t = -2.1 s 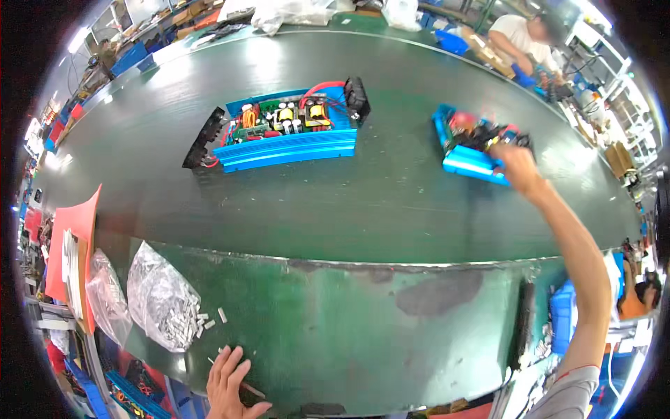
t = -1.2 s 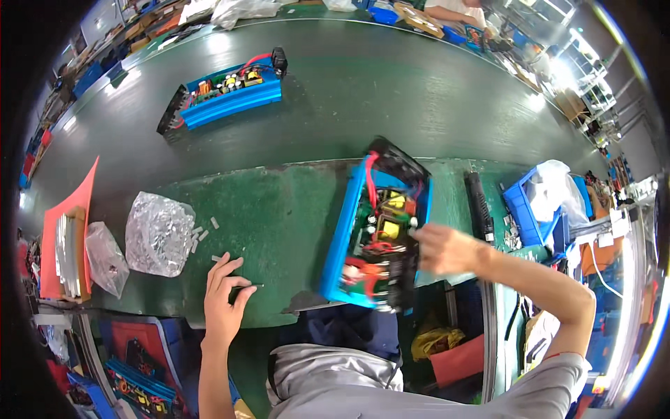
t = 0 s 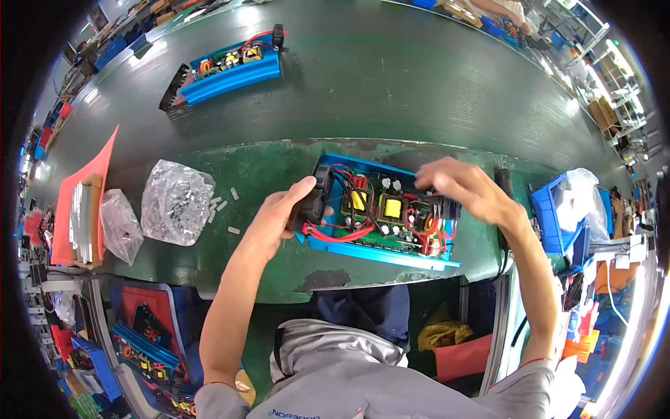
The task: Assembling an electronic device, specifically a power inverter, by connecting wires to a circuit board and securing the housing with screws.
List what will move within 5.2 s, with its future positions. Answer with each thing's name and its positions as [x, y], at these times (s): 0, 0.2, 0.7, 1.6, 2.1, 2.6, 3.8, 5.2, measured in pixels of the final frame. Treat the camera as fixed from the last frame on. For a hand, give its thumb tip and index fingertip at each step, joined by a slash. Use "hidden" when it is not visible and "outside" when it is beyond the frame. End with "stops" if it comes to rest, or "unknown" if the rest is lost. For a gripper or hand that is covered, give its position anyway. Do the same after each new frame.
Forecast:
blue power inverter with open circuit board: [379, 213] [383, 211] [386, 213] [385, 210] [394, 208] [374, 225] [368, 231] [351, 240]
black end panel with twin fans: [316, 195] [311, 194] [307, 189] [320, 176] [318, 183] [297, 201] [291, 203] [272, 218]
black vented end panel with sockets: [450, 218] [463, 232] [466, 216] stops
metal tweezers: hidden hidden hidden hidden [311, 248] [290, 261] hidden hidden
left hand: [306, 179]/[319, 198] [308, 193]/[313, 183] [308, 216]/[299, 173] [304, 183]/[297, 179] [333, 253]/[341, 236] [314, 264]/[299, 230] [281, 244]/[264, 215] [263, 294]/[230, 234]
right hand: [429, 192]/[424, 181] [447, 257]/[443, 202] [467, 196]/[477, 177] [395, 200]/[394, 192] [458, 270]/[469, 260] [438, 269]/[448, 256] [433, 268]/[446, 252] [451, 204]/[447, 193]

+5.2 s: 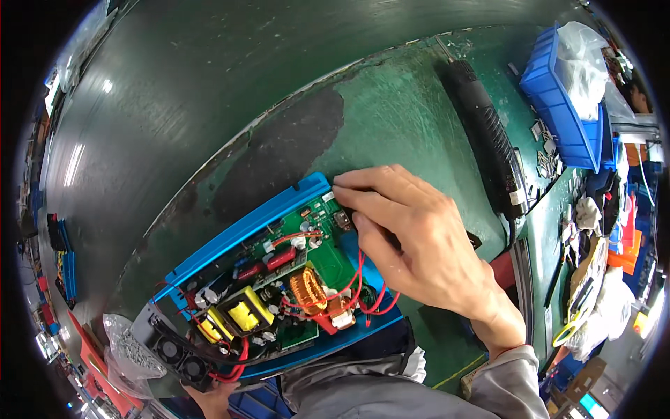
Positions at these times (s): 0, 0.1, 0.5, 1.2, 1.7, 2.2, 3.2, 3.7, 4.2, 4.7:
blue power inverter with open circuit board: [274, 288] [273, 289] [266, 285] [268, 277] [271, 274] [252, 275] stops
black electric screwdriver: [484, 136] [484, 136] [484, 136] [484, 136] [484, 136] [484, 136] [484, 136] [484, 136] [486, 173] [373, 345]
metal tweezers: hidden hidden hidden hidden hidden hidden [248, 379] [231, 380] [237, 363] [229, 358]
small metal clamp plate: hidden hidden hidden hidden hidden hidden [328, 352] [290, 361] [275, 338] hidden
left hand: [235, 381]/[177, 345] [238, 381]/[179, 344] [233, 380]/[182, 343] [150, 357]/[146, 350] [146, 352]/[140, 348] [169, 400]/[169, 397] [261, 384]/[249, 361] [250, 379]/[239, 366] [248, 356]/[239, 360] [244, 345]/[238, 340]
right hand: [366, 213]/[348, 192] [365, 219]/[342, 197] [368, 222]/[338, 193] [379, 309]/[397, 305] [392, 294]/[412, 274] [376, 332]/[384, 335] [337, 354]/[325, 341] [424, 294]/[432, 283] [487, 215]/[530, 184] [373, 388]/[378, 367]

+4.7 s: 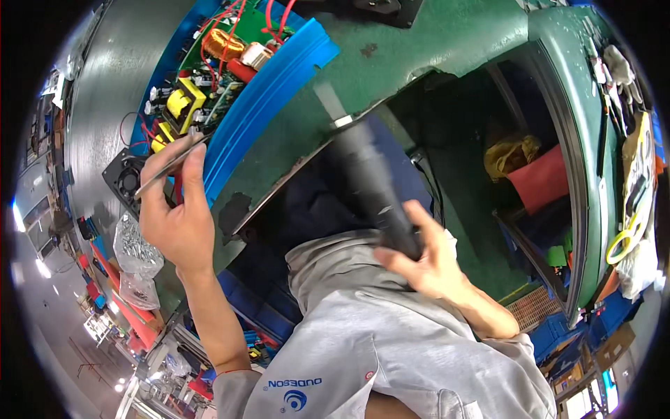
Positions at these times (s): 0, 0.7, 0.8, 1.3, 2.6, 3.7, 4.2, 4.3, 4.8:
black electric screwdriver: [372, 183] [328, 200] [344, 210] [357, 210] [345, 208] [506, 45] outside stops
metal tweezers: [173, 166] [176, 159] [188, 165] [194, 173] [242, 178] hidden hidden hidden [216, 275]
left hand: [191, 150]/[184, 141] [191, 147]/[180, 145] [204, 150]/[194, 150] [213, 154]/[190, 146] [236, 166]/[224, 130] [130, 257]/[127, 256] [153, 263]/[152, 265] [144, 265]/[145, 268] [219, 233]/[209, 223]
right hand: [377, 256]/[384, 224] [370, 212]/[345, 221] [387, 198]/[346, 234] [416, 196]/[354, 257] [392, 223]/[367, 240] [489, 120]/[498, 90] outside [510, 5]/outside [239, 230]/[227, 210]

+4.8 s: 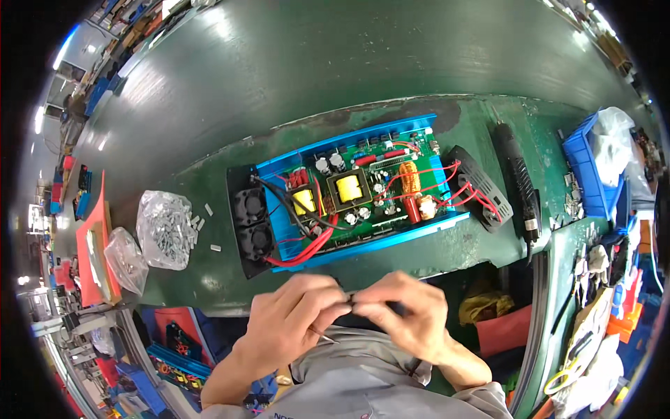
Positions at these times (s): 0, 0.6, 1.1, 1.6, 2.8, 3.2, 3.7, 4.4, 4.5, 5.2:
black electric screwdriver: [518, 180] [518, 180] [519, 172] [465, 312] [385, 326] stops
metal tweezers: [322, 335] [312, 247] [286, 240] [307, 232] [321, 252] [319, 261] [325, 259] [324, 266] [324, 268] [353, 286]
small metal clamp plate: [351, 302] [372, 271] [346, 241] [354, 227] [358, 231] [356, 230] [360, 234] [357, 234] [358, 233] hidden
left hand: [342, 308]/[336, 297] [330, 259]/[329, 241] [306, 243]/[299, 234] [317, 230]/[313, 216] [329, 246]/[330, 237] [334, 251]/[334, 240] [336, 248]/[338, 239] [337, 253]/[338, 241] [335, 253]/[337, 241] [343, 264]/[354, 241]
right hand: [355, 312]/[359, 296] [386, 273]/[381, 256] [522, 208]/[541, 191] [436, 352]/[438, 331] [415, 328]/[365, 346] [419, 325]/[368, 352] [421, 326]/[367, 349] [414, 344]/[369, 348] [403, 351]/[372, 348] [416, 333]/[366, 343]

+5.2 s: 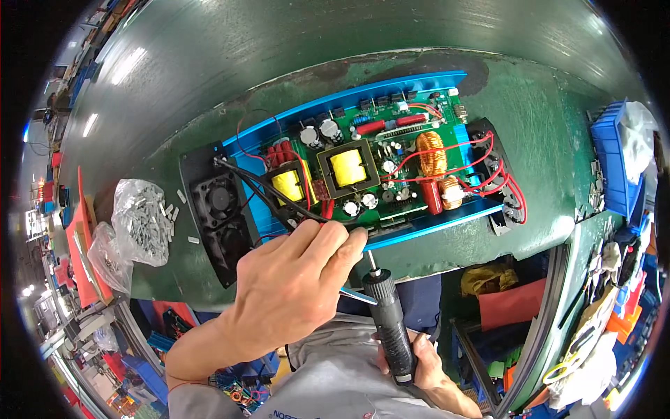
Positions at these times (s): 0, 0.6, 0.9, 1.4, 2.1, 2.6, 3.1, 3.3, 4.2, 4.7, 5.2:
black end panel with twin fans: [219, 213] [219, 213] [220, 212] [336, 137] [236, 183] stops
black electric screwdriver: [389, 323] [424, 310] [433, 298] [424, 298] [423, 296] [364, 302] [351, 308] [347, 308] [356, 325] [360, 335] [357, 332]
metal tweezers: [354, 294] hidden hidden hidden [202, 266] stops
small metal clamp plate: [194, 240] [194, 240] [194, 240] [194, 240] [194, 240] [188, 228] [249, 217] [253, 213] hidden hidden hidden
left hand: [340, 263]/[353, 237] [183, 218]/[186, 203] [202, 212]/[239, 192] [313, 195]/[322, 128] [217, 263]/[204, 256] [185, 237]/[182, 229] [238, 226]/[243, 213] [239, 221]/[246, 203] [283, 242]/[285, 230] [283, 255]/[287, 241] [267, 284]/[292, 248]
right hand: [424, 334]/[367, 337] [441, 335]/[411, 310] [424, 336]/[419, 302] [405, 336]/[413, 313] [404, 336]/[414, 298] [366, 343]/[374, 308] [377, 339]/[370, 311] [374, 339]/[368, 310] [389, 336]/[346, 335] [394, 340]/[343, 349] [385, 346]/[346, 339]

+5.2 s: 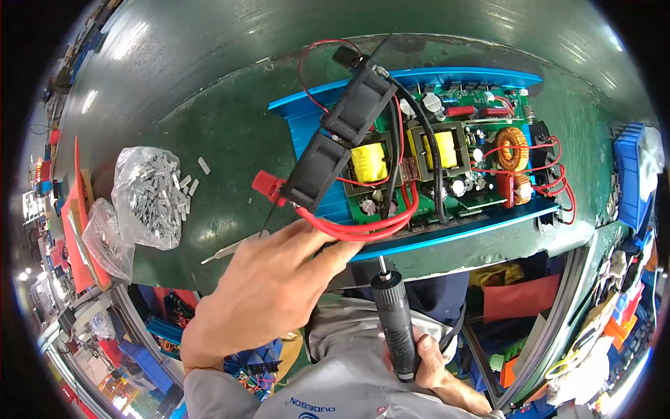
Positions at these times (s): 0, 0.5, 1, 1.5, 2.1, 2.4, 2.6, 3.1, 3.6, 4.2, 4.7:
black end panel with twin fans: [337, 136] [337, 136] [337, 136] [337, 136] [349, 82] [308, 92] [316, 64] [330, 59] [305, 97] [307, 103] [287, 118]
black electric screwdriver: [395, 323] [421, 317] [411, 305] [400, 296] [394, 295] [393, 309] [396, 299] [396, 294] [401, 310] stops
small metal clamp plate: hidden hidden [200, 158] [260, 176] [402, 223] [396, 223] [389, 213] [388, 202] [404, 220] hidden hidden
left hand: [318, 275]/[358, 234] [276, 248]/[281, 224] [197, 166]/[192, 159] [192, 222]/[186, 199] [384, 221]/[404, 215] [369, 219]/[383, 211] [373, 211]/[373, 194] [374, 200]/[377, 193] [379, 230]/[378, 221] [389, 227]/[382, 219] [374, 253]/[383, 226]
right hand: [429, 337]/[377, 329] [448, 336]/[415, 326] [439, 327]/[413, 307] [432, 321]/[407, 304] [428, 317]/[400, 303] [430, 323]/[386, 320] [431, 320]/[398, 305] [428, 317]/[399, 299] [440, 316]/[381, 317] [444, 321]/[383, 322] [447, 319]/[384, 323]

